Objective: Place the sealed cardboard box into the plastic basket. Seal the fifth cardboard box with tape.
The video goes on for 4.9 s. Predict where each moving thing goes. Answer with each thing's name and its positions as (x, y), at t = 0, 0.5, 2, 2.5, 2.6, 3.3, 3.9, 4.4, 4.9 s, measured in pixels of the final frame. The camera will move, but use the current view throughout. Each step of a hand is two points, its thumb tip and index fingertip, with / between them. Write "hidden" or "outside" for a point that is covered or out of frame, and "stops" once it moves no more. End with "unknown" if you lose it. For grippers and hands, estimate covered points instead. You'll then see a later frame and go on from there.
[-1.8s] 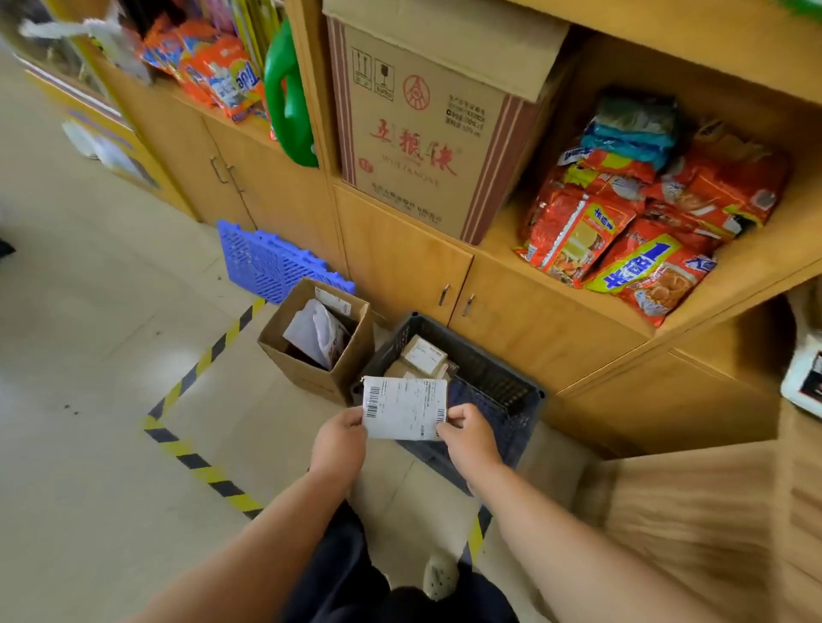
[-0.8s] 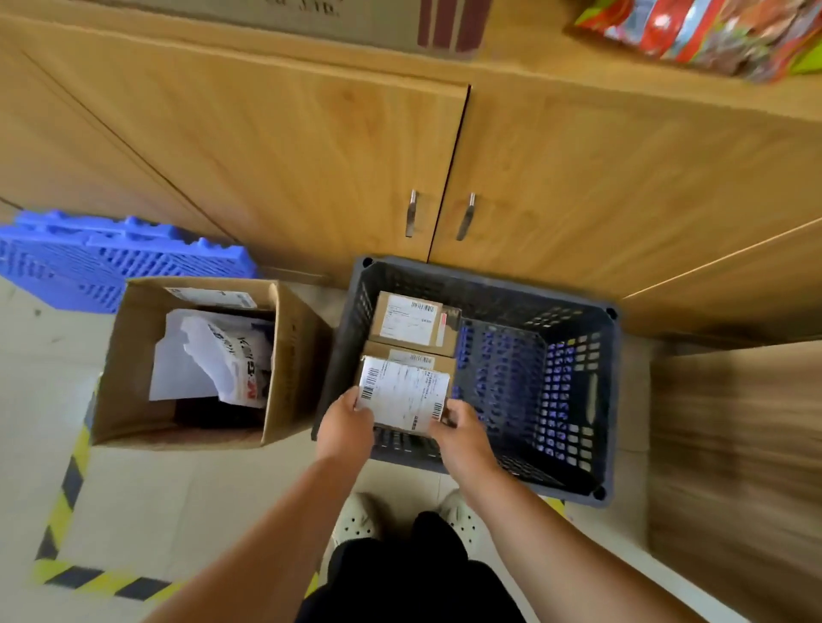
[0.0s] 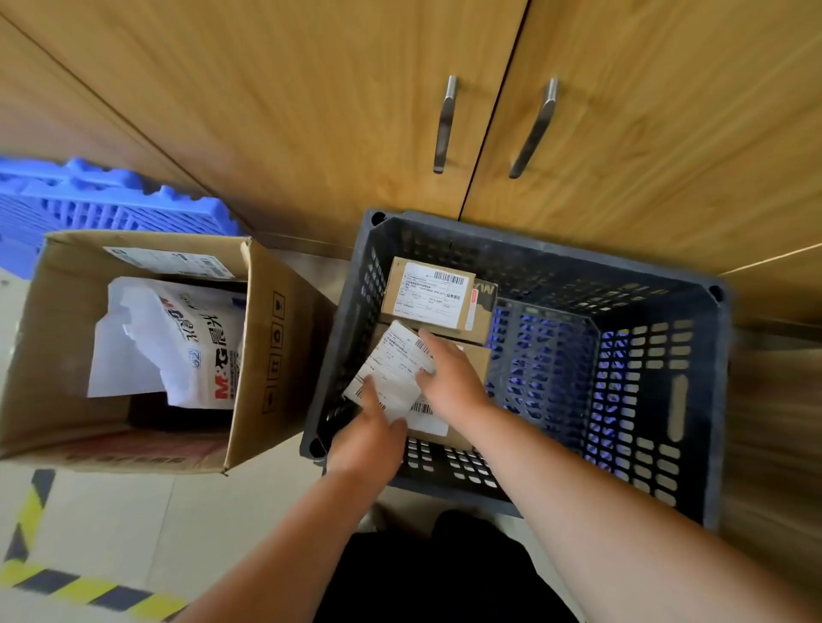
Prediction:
small box with white shipping label: (390, 370) (395, 366) (415, 382) stops
left hand: (396, 413)/(362, 367) (407, 412)/(386, 378) unknown
right hand: (419, 369)/(420, 328) (446, 365)/(422, 326) unknown

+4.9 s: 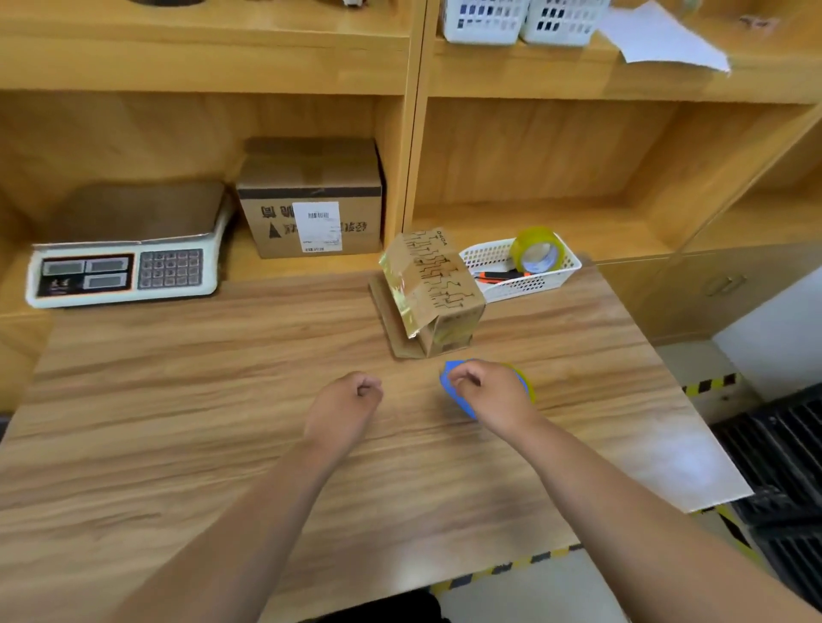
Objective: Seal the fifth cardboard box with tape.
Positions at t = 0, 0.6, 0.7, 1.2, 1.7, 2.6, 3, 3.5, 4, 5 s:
brown cardboard box with yellowish tape: (430, 292) (427, 287) (425, 287) (419, 288) (392, 295) (325, 384) (314, 397) (315, 395) (315, 396) (298, 431)
left hand: (377, 388)/(386, 388) (414, 323)/(415, 317) (417, 317)/(415, 313) (413, 313)/(401, 304) (380, 314)/(377, 294) (288, 400)/(302, 390) (282, 408)/(253, 345) (282, 427)/(260, 368) (265, 406)/(251, 368) (285, 412)/(247, 436)
right hand: (459, 381)/(445, 380) (460, 313)/(457, 298) (448, 311)/(455, 286) (433, 303)/(460, 266) (413, 316)/(432, 280) (322, 374)/(332, 362) (335, 402)/(333, 369) (334, 403)/(333, 335) (336, 397)/(332, 350) (298, 414)/(316, 409)

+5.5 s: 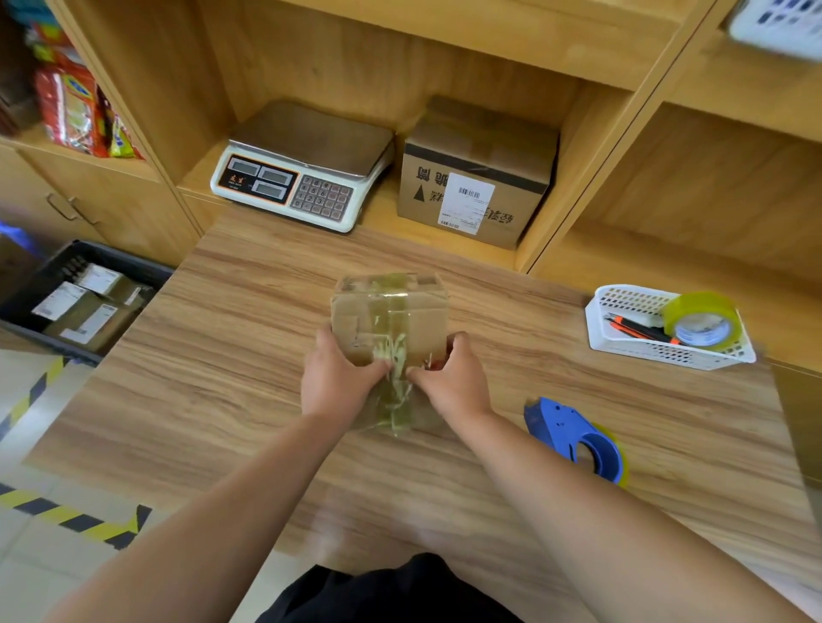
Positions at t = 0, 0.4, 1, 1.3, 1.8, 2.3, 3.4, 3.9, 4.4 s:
brown cardboard box with yellowish tape: (390, 347) (393, 346) (398, 349) (400, 358) (405, 370) (404, 343) (406, 346) (417, 371) (418, 353)
left hand: (389, 360)/(342, 331) (389, 370)/(338, 338) (395, 380)/(348, 370) (394, 394)/(339, 357) (392, 444)/(361, 381) (375, 386)/(354, 336) (382, 359)/(362, 321) (374, 397)/(364, 340) (369, 381)/(370, 350)
right hand: (406, 370)/(436, 350) (408, 381)/(434, 342) (414, 386)/(436, 354) (428, 371)/(450, 356) (426, 406)/(454, 363) (432, 360)/(439, 328) (427, 393)/(442, 303) (444, 389)/(451, 311) (436, 358)/(479, 281)

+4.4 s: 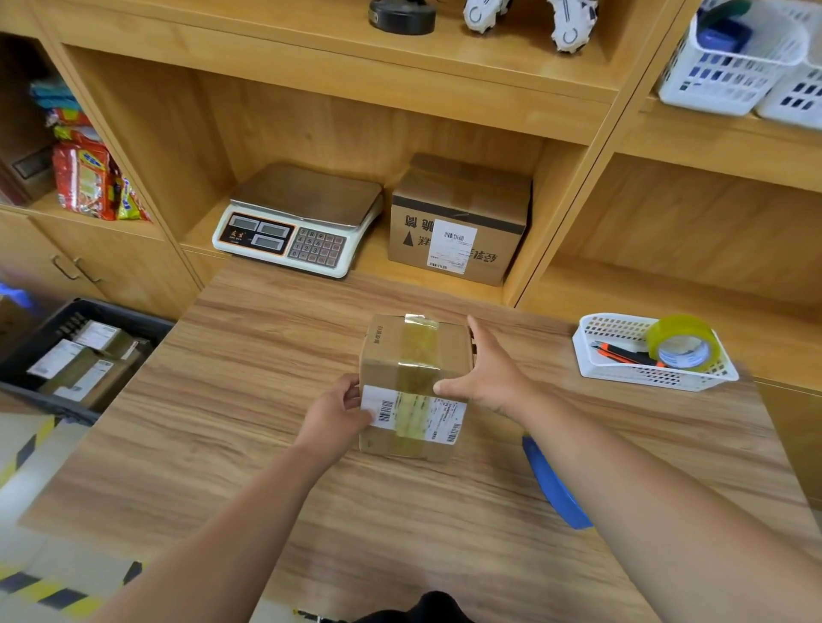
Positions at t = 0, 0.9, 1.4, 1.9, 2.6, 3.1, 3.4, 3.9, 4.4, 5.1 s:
brown cardboard box with yellowish tape: (414, 387) (417, 349) (417, 336) (412, 343) (415, 327) (413, 398) (406, 413) (414, 423) (416, 450) (419, 440)
left hand: (367, 417)/(367, 387) (368, 396)/(378, 350) (374, 371)/(380, 344) (382, 406)/(381, 352) (382, 361)/(365, 325) (372, 345)/(366, 335) (379, 382)/(374, 344) (404, 410)/(390, 364) (434, 442)/(386, 379) (431, 424)/(424, 371)
right hand: (430, 389)/(467, 315) (431, 379)/(447, 360) (429, 390)/(444, 364) (432, 401)/(453, 350) (428, 362)/(448, 321) (439, 361)/(464, 367) (436, 373)/(466, 384) (435, 399)/(463, 372) (447, 421)/(478, 410) (473, 449)/(502, 457)

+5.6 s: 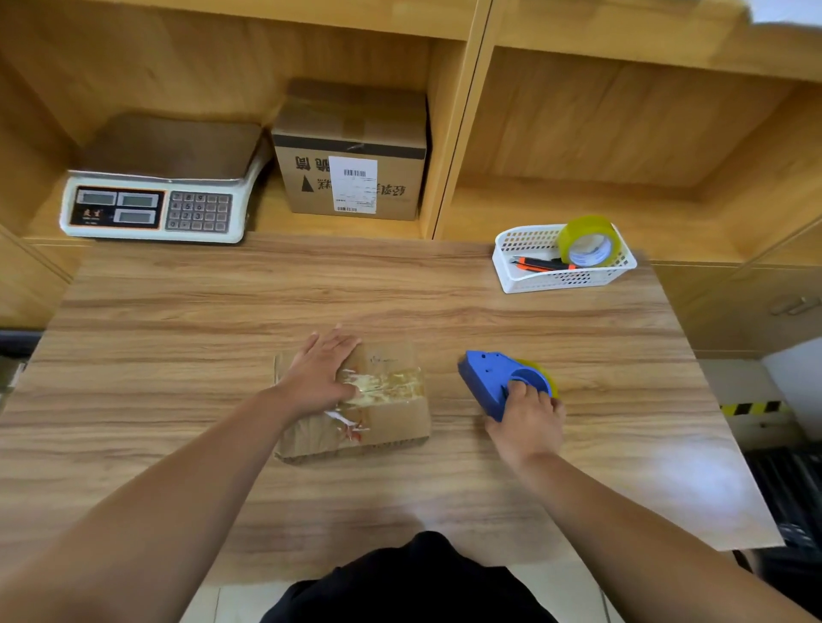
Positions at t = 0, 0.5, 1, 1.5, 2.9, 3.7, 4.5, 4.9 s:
blue tape dispenser: (506, 384) (506, 386) (457, 363) (445, 357) (430, 382) (429, 346) (459, 310) (493, 355)
strip of clear tape: hidden hidden hidden hidden hidden (355, 323) (397, 310) (388, 313)
left hand: (360, 388)/(360, 331) (363, 383)/(348, 322) (385, 343)/(367, 276) (373, 351)/(386, 307) (347, 315)/(352, 328) (319, 297)/(332, 313) (366, 304)/(366, 314) (366, 312)/(365, 317)
right hand: (488, 411)/(512, 387) (523, 379)/(518, 377) (487, 368)/(476, 348) (480, 355)/(467, 335) (436, 387)/(441, 318) (445, 378)/(464, 343) (446, 340)/(480, 307) (511, 410)/(507, 365)

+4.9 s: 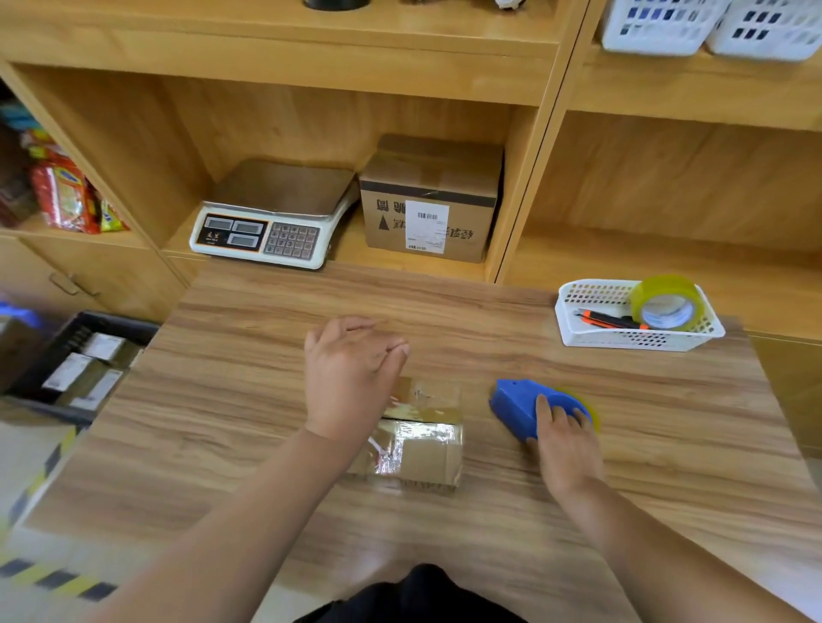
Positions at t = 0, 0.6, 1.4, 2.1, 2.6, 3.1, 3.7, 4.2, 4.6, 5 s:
blue tape dispenser: (537, 407) (555, 410) stops
strip of clear tape: (430, 348) (414, 350) (432, 389) (432, 398) (431, 399) (434, 400) (436, 413) (437, 419) stops
left hand: (406, 345)/(405, 349) (395, 342)/(394, 335) (400, 362)/(404, 383) (406, 376)/(407, 394) (409, 382)/(379, 370) (408, 380)/(387, 373) (467, 423)/(463, 379) (440, 414)/(421, 387) (427, 416)/(409, 388) (417, 414)/(412, 374)
right hand: (553, 470)/(554, 420) (423, 369)/(428, 326) (458, 378)/(462, 386) (458, 382)/(474, 379) (457, 386)/(474, 380) (458, 385)/(475, 378) (463, 388)/(474, 379) (454, 388)/(472, 378) (468, 388)/(475, 380) (469, 389)/(474, 381)

